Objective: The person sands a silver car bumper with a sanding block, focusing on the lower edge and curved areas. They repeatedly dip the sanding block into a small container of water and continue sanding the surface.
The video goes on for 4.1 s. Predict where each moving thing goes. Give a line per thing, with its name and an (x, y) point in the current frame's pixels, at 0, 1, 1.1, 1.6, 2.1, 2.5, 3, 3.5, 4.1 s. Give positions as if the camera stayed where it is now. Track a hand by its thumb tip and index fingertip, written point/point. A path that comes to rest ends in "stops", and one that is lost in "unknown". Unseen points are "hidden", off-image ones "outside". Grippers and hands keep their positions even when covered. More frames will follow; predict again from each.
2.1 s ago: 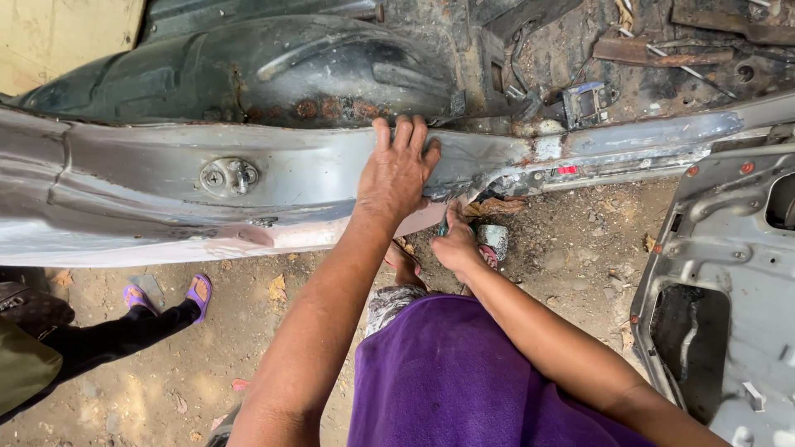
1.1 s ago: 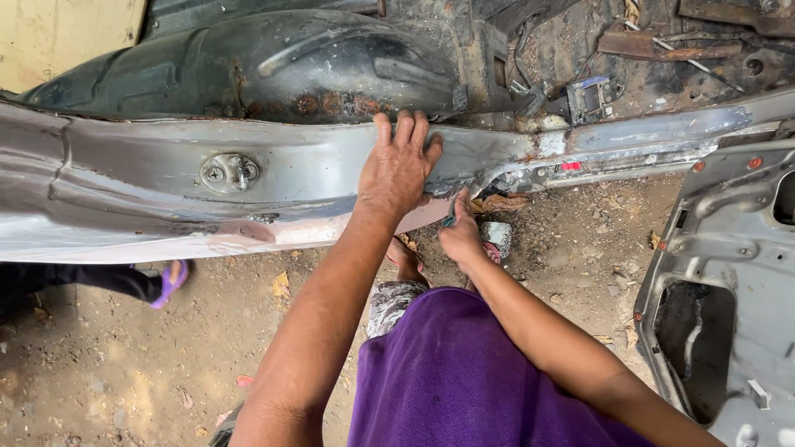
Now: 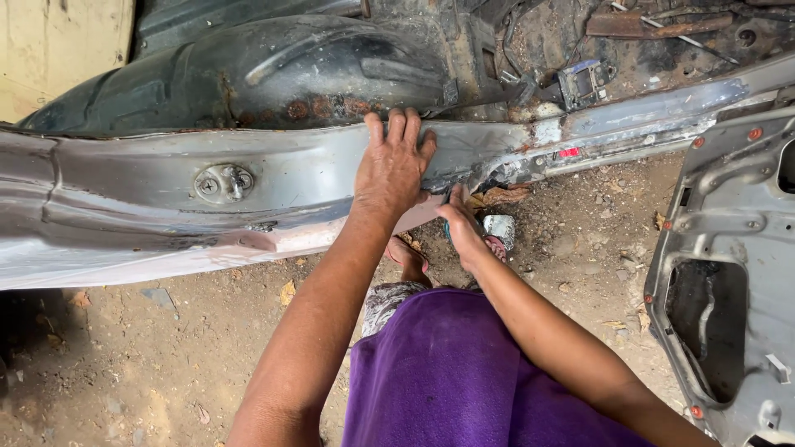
small grey sanding block: (448, 201) (458, 206) (450, 214) (445, 212) (460, 205) (459, 212) (454, 218) (459, 214) (452, 219)
right hand: (437, 205)/(459, 182) (452, 219)/(464, 190) (442, 231)/(456, 195) (437, 227)/(456, 191) (456, 222)/(474, 185) (453, 224)/(470, 187) (447, 229)/(463, 189) stops

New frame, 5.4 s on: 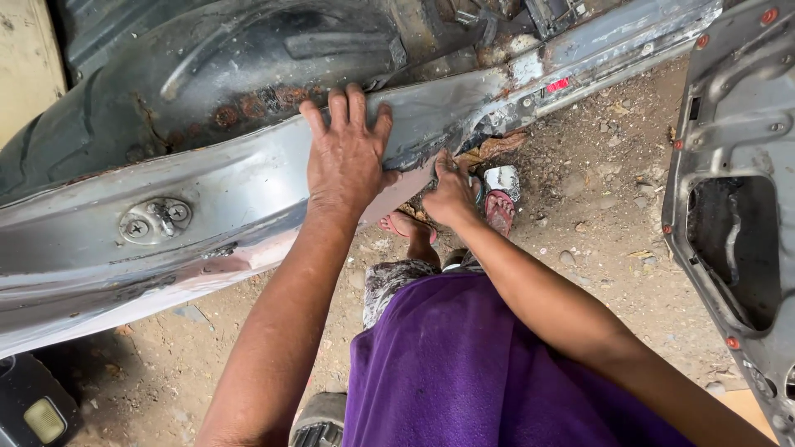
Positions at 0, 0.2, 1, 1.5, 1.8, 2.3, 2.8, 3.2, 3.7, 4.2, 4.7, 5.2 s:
small grey sanding block: (434, 181) (419, 196) (425, 189) (434, 174) (426, 179) (422, 179) (411, 190) (414, 187) (430, 178) (424, 179) (408, 189) (420, 181)
right hand: (436, 208)/(442, 151) (407, 211)/(427, 159) (430, 212)/(433, 159) (426, 187)/(441, 154) (410, 193)/(433, 154) (406, 192)/(428, 155) (404, 213)/(422, 164) (410, 208)/(426, 163) (424, 193)/(442, 152) (411, 202)/(428, 158) (401, 224)/(413, 167) (411, 210)/(422, 161)

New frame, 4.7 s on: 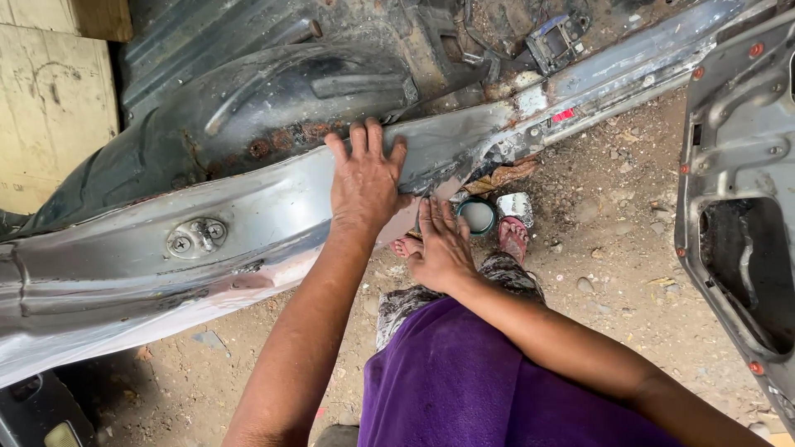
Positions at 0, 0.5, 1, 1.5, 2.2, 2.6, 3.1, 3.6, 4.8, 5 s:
small grey sanding block: (424, 219) (435, 211) (441, 203) (444, 203) (504, 191) (467, 198) (469, 225) (491, 223) (471, 243) (459, 227)
left hand: (406, 200)/(395, 143) (404, 200)/(393, 142) (405, 199)/(394, 141) (405, 195)/(395, 138) (411, 185)/(403, 127) (428, 186)/(404, 134) (434, 180)/(422, 133) (411, 195)/(399, 148) (473, 230)/(475, 233) (462, 221)/(459, 225)
right hand: (417, 252)/(428, 198) (426, 238)/(437, 193) (436, 230)/(445, 187) (442, 218)/(450, 177) (495, 186)/(501, 182) (463, 215)/(462, 182) (461, 238)/(456, 225) (484, 225)/(484, 222) (477, 255)/(485, 246) (486, 250)/(490, 245)

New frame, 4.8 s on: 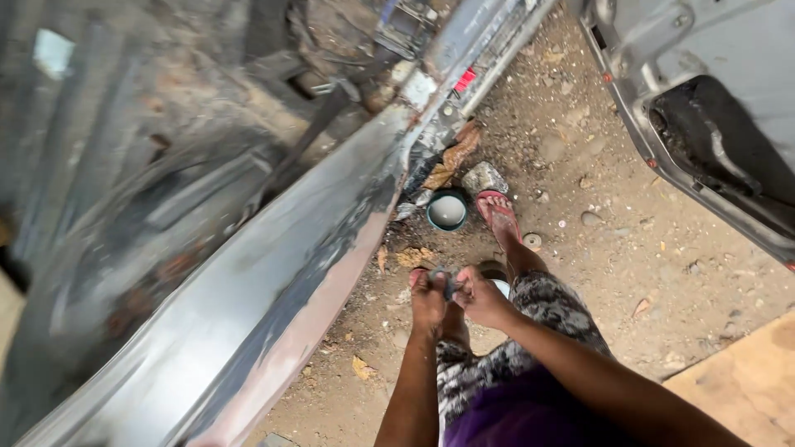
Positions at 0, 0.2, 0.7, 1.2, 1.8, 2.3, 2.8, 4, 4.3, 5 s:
small grey sanding block: (445, 284) (435, 266) (459, 263) (485, 261) hidden hidden hidden hidden hidden (368, 240)
left hand: (440, 270)/(442, 272) (435, 257)/(434, 262) (446, 264)/(443, 259) (476, 266)/(481, 263) (366, 280)/(355, 288) (391, 230)/(374, 229) (382, 231)/(370, 231) (380, 219)/(372, 218) (382, 218)/(374, 220) (368, 244)/(359, 243)
right hand: (457, 294)/(462, 279) (468, 281)/(472, 271) (488, 271)/(485, 269) (491, 272)/(487, 265) (397, 222)/(411, 207) (402, 212)/(402, 209) (401, 218)/(402, 208) (396, 229)/(410, 189) stops

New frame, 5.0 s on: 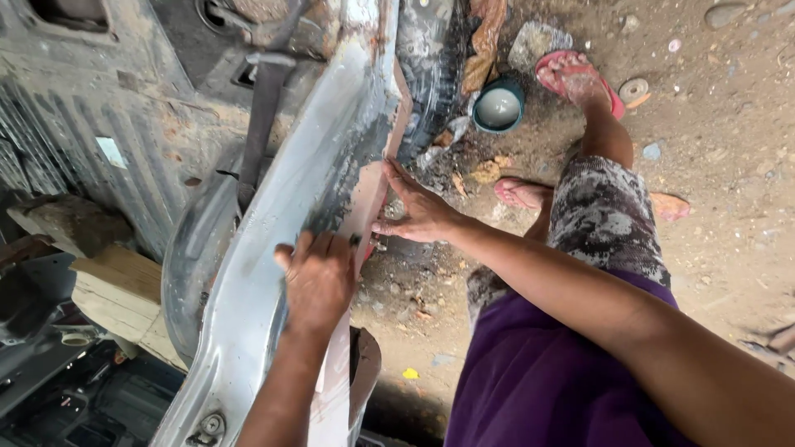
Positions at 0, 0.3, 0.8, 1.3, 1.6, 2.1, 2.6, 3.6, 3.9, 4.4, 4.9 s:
small grey sanding block: (352, 241) hidden hidden hidden hidden hidden hidden hidden (293, 237) (318, 312) (339, 329)
left hand: (350, 246)/(346, 246) (366, 214)/(357, 213) (366, 208)/(366, 202) (367, 213)/(364, 219) (374, 212)/(364, 212) (368, 203)/(361, 208) (367, 200)/(363, 203) (367, 193)/(372, 194) (311, 230)/(304, 244) (320, 309)/(313, 325) (336, 328)/(332, 340)
right hand: (367, 228)/(384, 160) (370, 231)/(387, 161) (367, 231)/(387, 161) (368, 230)/(388, 161) (369, 230)/(390, 161) (369, 230)/(390, 160) (369, 231)/(391, 161) (390, 226)/(385, 161) (368, 249)/(363, 207) (390, 244)/(358, 213) (391, 199)/(366, 156)

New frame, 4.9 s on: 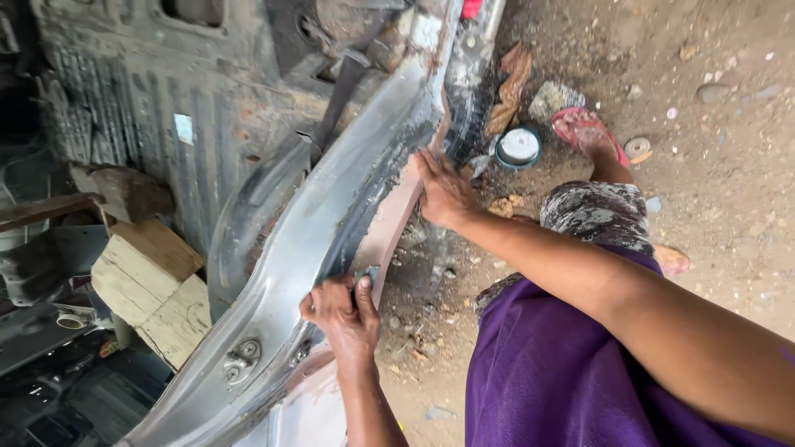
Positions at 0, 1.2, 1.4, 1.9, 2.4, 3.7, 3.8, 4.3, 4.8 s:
small grey sanding block: (368, 277) (338, 304) (342, 280) (332, 247) (367, 212) (367, 216) (375, 206) hidden hidden
left hand: (366, 275)/(358, 286) (347, 298)/(343, 302) (350, 281)/(343, 286) (347, 248)/(344, 255) (378, 224)/(370, 229) (382, 230)/(372, 234) (383, 220)/(376, 226) (394, 204)/(391, 208) (402, 197)/(396, 201)
right hand: (427, 195)/(416, 153) (392, 274)/(366, 227) (406, 257)/(368, 216) (411, 226)/(399, 164) (421, 213)/(411, 153) (429, 209)/(417, 152) (430, 211)/(416, 153) stops

